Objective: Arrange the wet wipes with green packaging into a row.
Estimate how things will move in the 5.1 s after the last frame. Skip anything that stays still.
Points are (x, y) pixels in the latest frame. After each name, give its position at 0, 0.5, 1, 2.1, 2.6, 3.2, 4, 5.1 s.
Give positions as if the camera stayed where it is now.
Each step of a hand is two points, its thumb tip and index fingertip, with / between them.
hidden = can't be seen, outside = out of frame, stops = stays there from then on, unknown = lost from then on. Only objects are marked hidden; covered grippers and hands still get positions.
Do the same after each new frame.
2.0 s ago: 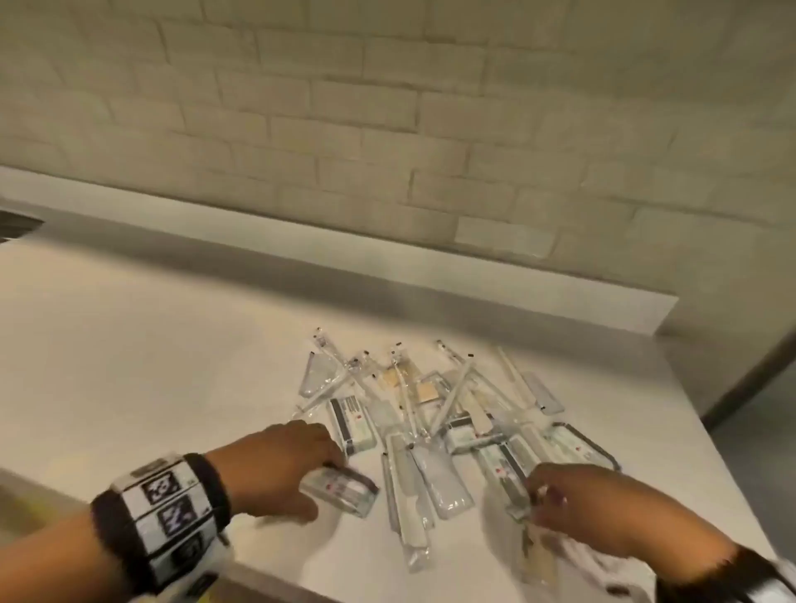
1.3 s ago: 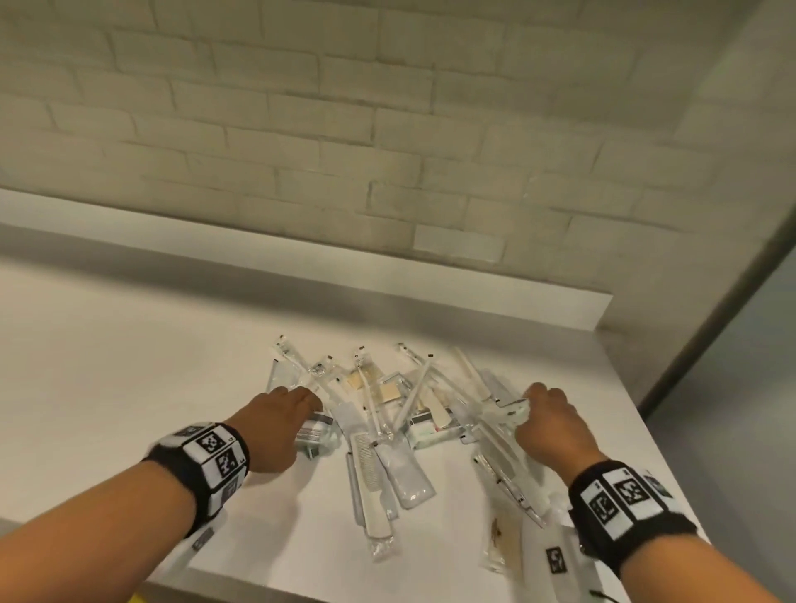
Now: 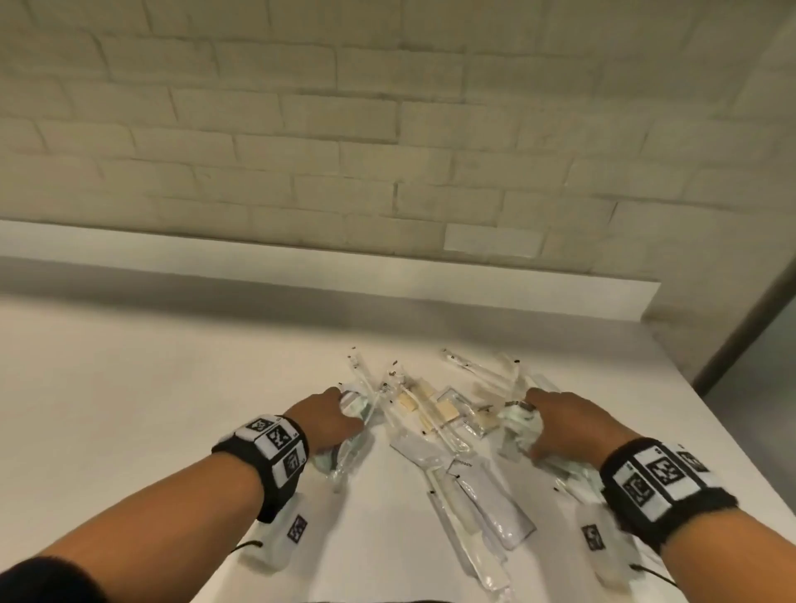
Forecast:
green wet wipe pack: (356, 407) (336, 413) (270, 407) (269, 444) (283, 451) stops
green wet wipe pack: (346, 453) (346, 453) (346, 453) (350, 425) (311, 425) (294, 418) stops
green wet wipe pack: (520, 425) (381, 418) hidden hidden hidden (345, 370) (316, 400) (318, 397)
green wet wipe pack: hidden hidden hidden hidden (380, 384) (379, 385) (377, 387) (313, 375)
left hand: (362, 422)/(345, 407) (337, 435)/(329, 405) (279, 381)/(276, 394) (261, 428)/(264, 418) (273, 436)/(268, 407) (279, 434)/(281, 411) (297, 421)/(313, 385) (304, 409)/(319, 391)
right hand: (534, 456)/(523, 412) (391, 454)/(385, 409) (328, 419)/(311, 392) (321, 411)/(298, 397) (314, 416)/(292, 403) (345, 374)/(353, 364) (385, 364)/(387, 368) (354, 357)/(352, 346)

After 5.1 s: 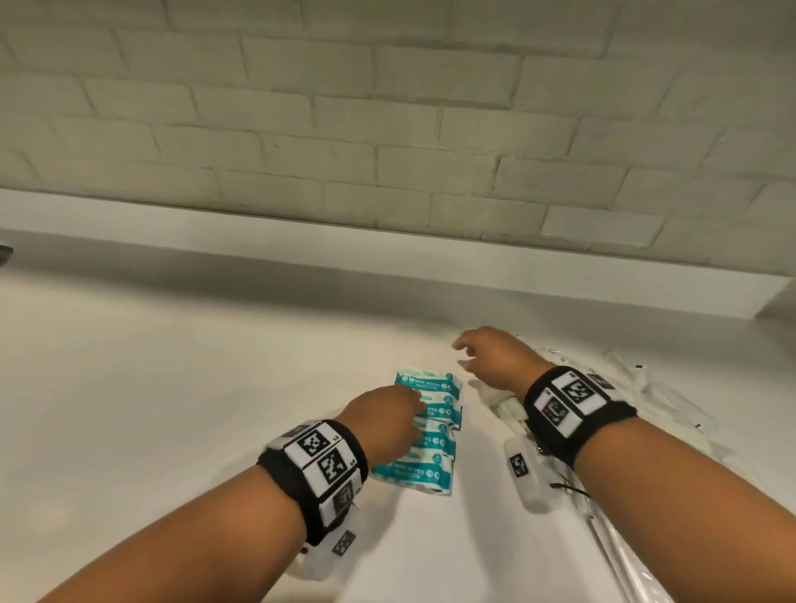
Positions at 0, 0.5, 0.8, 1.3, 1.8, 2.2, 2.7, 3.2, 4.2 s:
green wet wipe pack: (417, 472) (417, 472) (417, 472) (417, 472) (417, 472) (438, 466) (444, 358) (438, 335) (424, 337)
green wet wipe pack: (433, 438) (433, 438) (433, 438) (433, 438) (433, 438) (447, 431) (449, 335) (443, 313) (427, 316)
green wet wipe pack: (439, 409) (439, 409) (439, 409) (439, 409) (439, 409) (450, 404) (450, 324) (446, 307) (429, 305)
green wet wipe pack: (428, 383) (428, 383) (428, 383) (428, 383) (428, 383) (419, 376) (427, 303) (429, 288) (431, 292)
green wet wipe pack: (507, 408) (494, 430) (500, 415) (426, 360) (420, 364) (419, 356) (424, 291) (429, 277) (432, 280)
left hand: (422, 423)/(429, 400) (435, 423)/(434, 388) (433, 421)/(434, 384) (430, 423)/(434, 387) (446, 429)/(435, 389) (426, 470)/(449, 390) (435, 367)/(447, 315) (438, 348)/(449, 302) (413, 252)/(437, 281)
right hand: (464, 361)/(455, 347) (503, 420)/(498, 418) (494, 421)/(499, 399) (439, 370)/(425, 348) (442, 365)/(420, 357) (440, 380)/(428, 364) (445, 307)/(432, 293) (455, 281)/(445, 274) (462, 272)/(445, 278)

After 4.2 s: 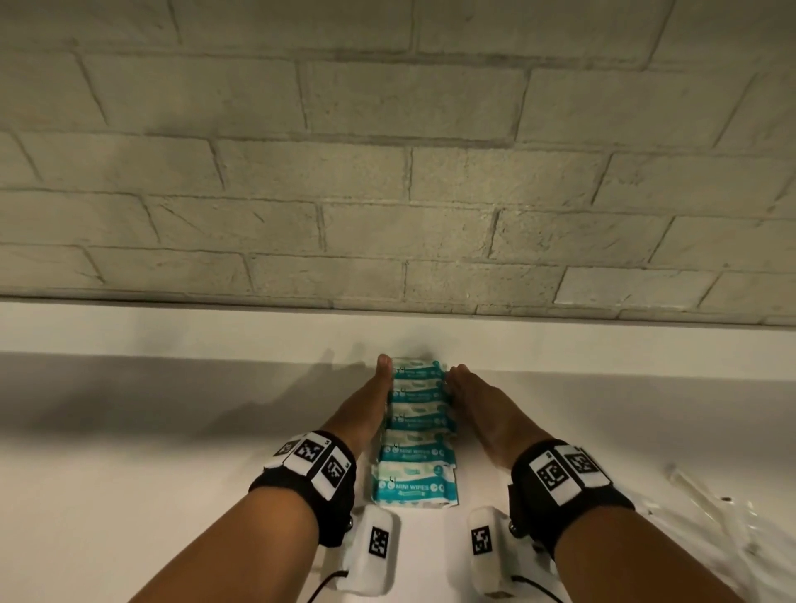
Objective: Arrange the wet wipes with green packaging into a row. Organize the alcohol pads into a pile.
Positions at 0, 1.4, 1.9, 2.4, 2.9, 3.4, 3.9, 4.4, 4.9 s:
left hand: (387, 352)/(426, 388) (372, 413)/(424, 429) (363, 404)/(404, 412) (377, 355)/(417, 390) (383, 400)/(370, 396) outside outside outside outside/(579, 576)
right hand: (459, 371)/(436, 384) (421, 508)/(429, 416) (428, 467)/(448, 399) (437, 380)/(429, 395) (465, 435)/(461, 424) outside outside outside outside

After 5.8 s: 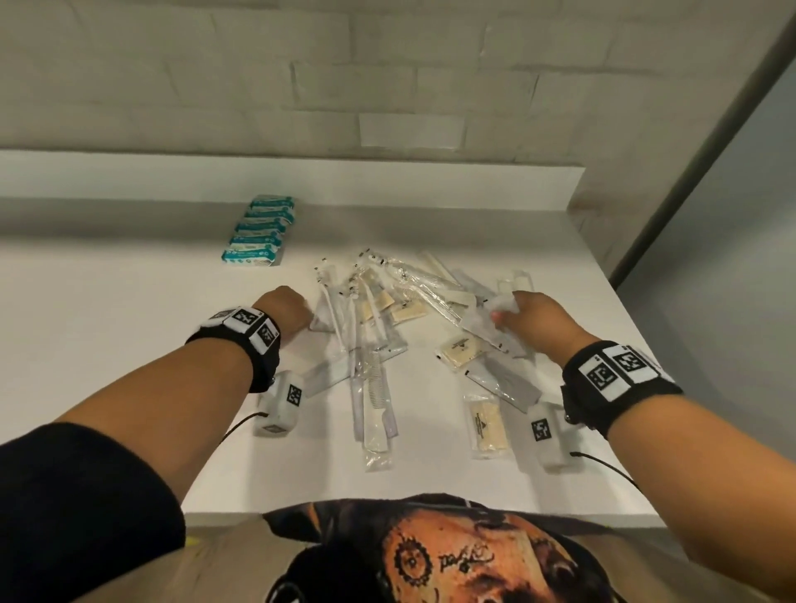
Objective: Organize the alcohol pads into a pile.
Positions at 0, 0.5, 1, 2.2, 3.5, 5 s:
bunch of white alcohol pads: (498, 308) (493, 372) (408, 362) (463, 312) (500, 279) (364, 296)
bunch of white alcohol pads: (318, 320) (330, 308) (284, 310) (401, 396) (404, 384) (297, 298)
comb in clear wrapper: (374, 414) (374, 414) (374, 414) (385, 324) (346, 320) hidden
toothbrushes in clear wrappers: (354, 308) (354, 308) (354, 308) (356, 302) (295, 345) (295, 345)
left hand: (305, 317)/(298, 309) (335, 303)/(309, 310) (286, 324)/(291, 313) (401, 403)/(426, 367) (388, 411)/(399, 367) (315, 295)/(319, 285)
right hand: (497, 314)/(502, 325) (484, 401)/(504, 362) (423, 385)/(393, 352) (464, 325)/(471, 314) (497, 297)/(496, 288) (356, 326)/(387, 300)

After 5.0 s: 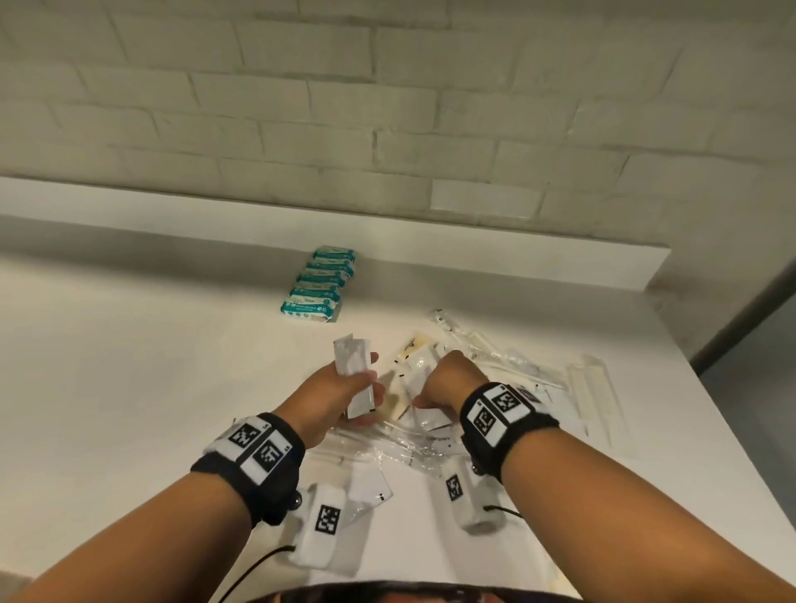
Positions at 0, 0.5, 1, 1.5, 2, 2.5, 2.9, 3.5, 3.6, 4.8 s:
bunch of white alcohol pads: (422, 370) (450, 314) (393, 321) (386, 316) (413, 322) (390, 330) (405, 332) (410, 320) (417, 316) (392, 321)
bunch of white alcohol pads: (354, 372) (319, 355) (338, 315) (333, 313) (341, 318) (338, 303) (333, 310) (334, 297) (333, 299) (343, 326)
left hand: (374, 371)/(379, 359) (331, 342)/(348, 344) (381, 324)/(399, 317) (371, 316)/(402, 315) (357, 311)/(377, 302) (377, 325)/(387, 318) (364, 311)/(381, 304) (382, 332)/(385, 295) (379, 336)/(382, 299) (367, 342)/(381, 321)
right hand: (411, 404)/(444, 376) (450, 337)/(465, 324) (376, 339)/(396, 321) (412, 334)/(370, 346) (423, 308)/(444, 303) (370, 348)/(383, 323) (435, 313)/(416, 312) (400, 313)/(394, 292) (406, 309)/(399, 290) (374, 320)/(377, 301)

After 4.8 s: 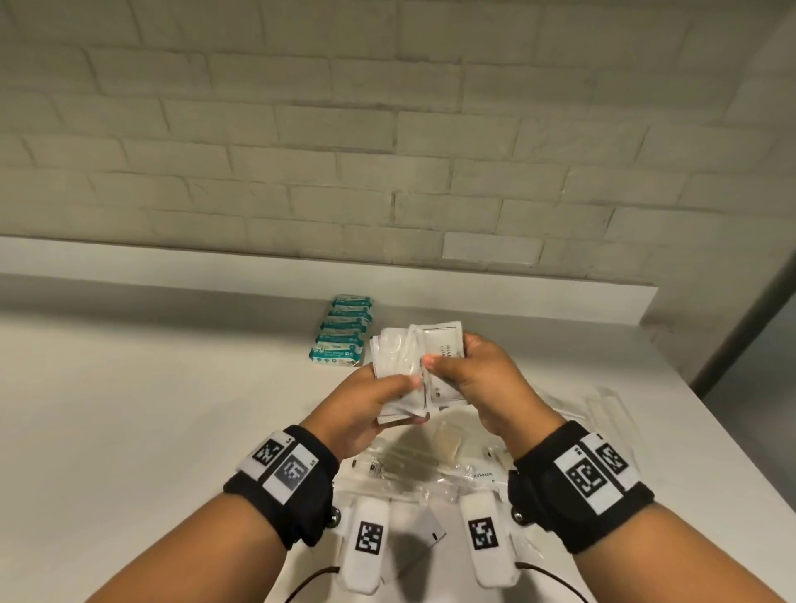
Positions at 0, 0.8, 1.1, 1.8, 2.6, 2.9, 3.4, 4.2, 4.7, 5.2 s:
bunch of white alcohol pads: (440, 361) (469, 381) (496, 389) (462, 383) (451, 358) (434, 364) (412, 367) (426, 392) (400, 354) (395, 395)
bunch of white alcohol pads: (396, 367) (372, 363) (382, 360) (367, 364) hidden hidden hidden hidden hidden hidden
left hand: (420, 381)/(430, 361) (411, 375)/(409, 358) (387, 360)/(386, 336) (355, 325)/(389, 355) (424, 354)/(439, 343) (438, 338)/(444, 335) (436, 321)/(452, 347) (446, 343)/(468, 358) (397, 327)/(411, 326) (375, 389)/(365, 397)
right hand: (423, 360)/(425, 342) (463, 392)/(454, 371) (485, 394)/(478, 380) (448, 381)/(452, 359) (445, 356)/(440, 333) (430, 353)/(433, 328) (409, 412)/(435, 291) (421, 435)/(417, 300) (406, 363)/(405, 369) (407, 393)/(418, 388)

